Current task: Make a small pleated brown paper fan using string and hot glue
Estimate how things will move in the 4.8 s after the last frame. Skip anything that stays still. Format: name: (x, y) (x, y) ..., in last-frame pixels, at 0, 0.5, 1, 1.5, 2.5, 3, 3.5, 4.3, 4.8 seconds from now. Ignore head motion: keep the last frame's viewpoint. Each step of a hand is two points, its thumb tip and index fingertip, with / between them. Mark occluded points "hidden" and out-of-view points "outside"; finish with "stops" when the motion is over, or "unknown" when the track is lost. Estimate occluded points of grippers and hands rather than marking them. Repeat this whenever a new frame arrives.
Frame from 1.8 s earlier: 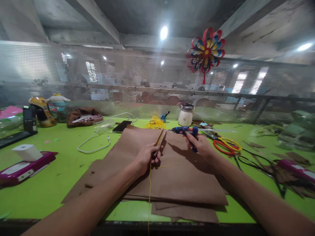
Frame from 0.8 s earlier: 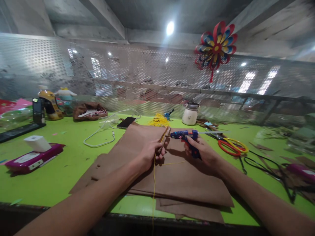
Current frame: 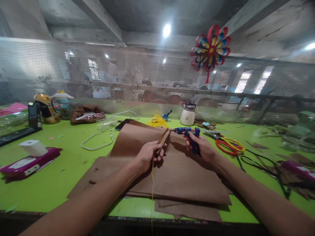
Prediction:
blue hot glue gun: (190, 133) (187, 136) (192, 132) (189, 134) (183, 140) (183, 139) (191, 131) (185, 128) (188, 136)
left hand: (162, 146)/(166, 147) (162, 146)/(166, 147) (163, 147)/(167, 147) (163, 147)/(167, 147) (163, 146)/(166, 146) (164, 146)/(167, 147) (162, 143)/(164, 144) (160, 142)/(162, 142) (162, 144)/(164, 144)
right hand: (190, 135)/(186, 139) (188, 138)/(183, 142) (193, 133)/(188, 136) (190, 136)/(185, 140) (185, 142)/(181, 146) (185, 141)/(182, 146) (193, 132)/(188, 136) (189, 133)/(188, 132) (183, 133)/(179, 131)

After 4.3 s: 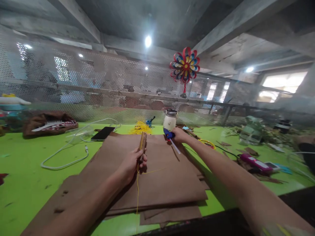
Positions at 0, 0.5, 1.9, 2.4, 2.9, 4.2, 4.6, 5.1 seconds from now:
pleated brown paper fan with yellow string: (142, 148) (147, 148) (156, 150) (154, 152) (153, 154) (154, 153) (154, 151) (154, 154)
blue hot glue gun: (169, 134) (172, 142) stops
left hand: (145, 151)/(147, 150) (147, 153)/(149, 152) (155, 156)/(155, 159) (155, 158)/(152, 162) (155, 150)/(158, 161) (154, 154)/(152, 163) stops
right hand: (173, 139)/(172, 138) (167, 140)/(163, 138) unknown

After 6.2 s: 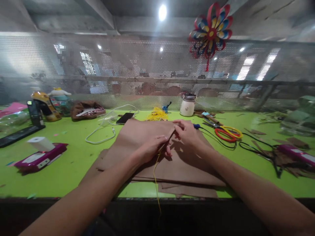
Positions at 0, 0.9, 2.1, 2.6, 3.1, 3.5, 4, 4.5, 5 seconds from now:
pleated brown paper fan with yellow string: (168, 139) (164, 135) (159, 135) (162, 139) (163, 138) (163, 140) (162, 144) (164, 141) (164, 142)
blue hot glue gun: (195, 126) (195, 126) (195, 126) (186, 127) (186, 128) (187, 131) (186, 130) (183, 133) (183, 134)
left hand: (169, 139)/(171, 145) (164, 133)/(168, 136) (157, 131)/(161, 133) (161, 135)/(164, 139) (161, 135)/(165, 140) (161, 135)/(166, 139) (162, 136)/(166, 138) (163, 137)/(166, 139) (162, 138)/(165, 140)
right hand: (175, 126)/(172, 124) (173, 125)/(171, 127) (178, 150)/(177, 154) (192, 130)/(188, 124) unknown

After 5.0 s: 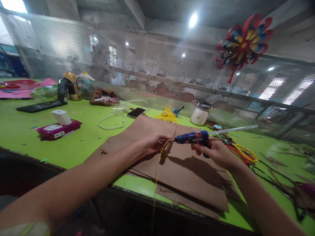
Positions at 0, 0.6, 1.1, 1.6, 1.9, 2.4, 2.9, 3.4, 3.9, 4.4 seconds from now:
blue hot glue gun: (193, 138) (192, 140) (193, 140) (193, 141) (194, 140) (191, 142) (190, 144) (190, 144) (192, 142) (190, 144)
left hand: (170, 138)/(172, 141) (170, 139)/(173, 142) (171, 141)/(173, 143) (171, 141)/(173, 144) (171, 141)/(173, 144) (172, 143)/(173, 146) stops
right hand: (195, 146)/(197, 153) (196, 149)/(194, 152) (196, 149)/(196, 152) (196, 149)/(197, 153) (198, 149)/(197, 151) (195, 151)/(194, 153) (194, 153)/(193, 155) (194, 153)/(194, 156) (195, 150)/(194, 152) (193, 152)/(191, 155)

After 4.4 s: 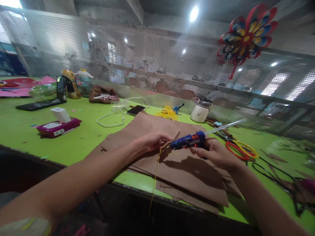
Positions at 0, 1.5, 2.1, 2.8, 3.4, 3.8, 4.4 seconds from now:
pleated brown paper fan with yellow string: (171, 143) (172, 139) (168, 140) (164, 142) (165, 127) stops
blue hot glue gun: (190, 141) hidden (193, 131) stops
left hand: (172, 140)/(173, 144) (173, 137)/(173, 141) (170, 132)/(169, 136) (167, 130)/(167, 133) (169, 129)/(166, 133) (169, 128)/(166, 133) (167, 126)/(166, 130)

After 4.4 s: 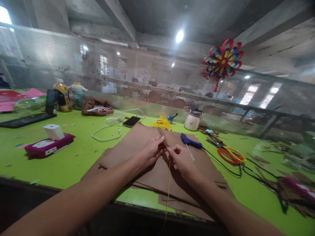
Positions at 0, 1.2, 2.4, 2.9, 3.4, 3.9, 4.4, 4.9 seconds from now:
pleated brown paper fan with yellow string: (164, 140) (166, 140) (165, 138) (166, 139) (168, 145) (173, 149) (185, 130) (187, 128)
left hand: (166, 138)/(165, 141) (169, 137)/(169, 140) (163, 131)/(171, 137) (168, 136)/(172, 137) (171, 141)/(175, 146) (174, 140)/(181, 149) (166, 133)/(169, 132) (160, 130)/(162, 131)
right hand: (167, 148)/(170, 156) (167, 147)/(165, 155) (165, 152)/(164, 146) (164, 153)/(166, 144) (182, 140)/(178, 134) (181, 150)/(179, 150) (186, 134)/(187, 137) (190, 134)/(186, 140)

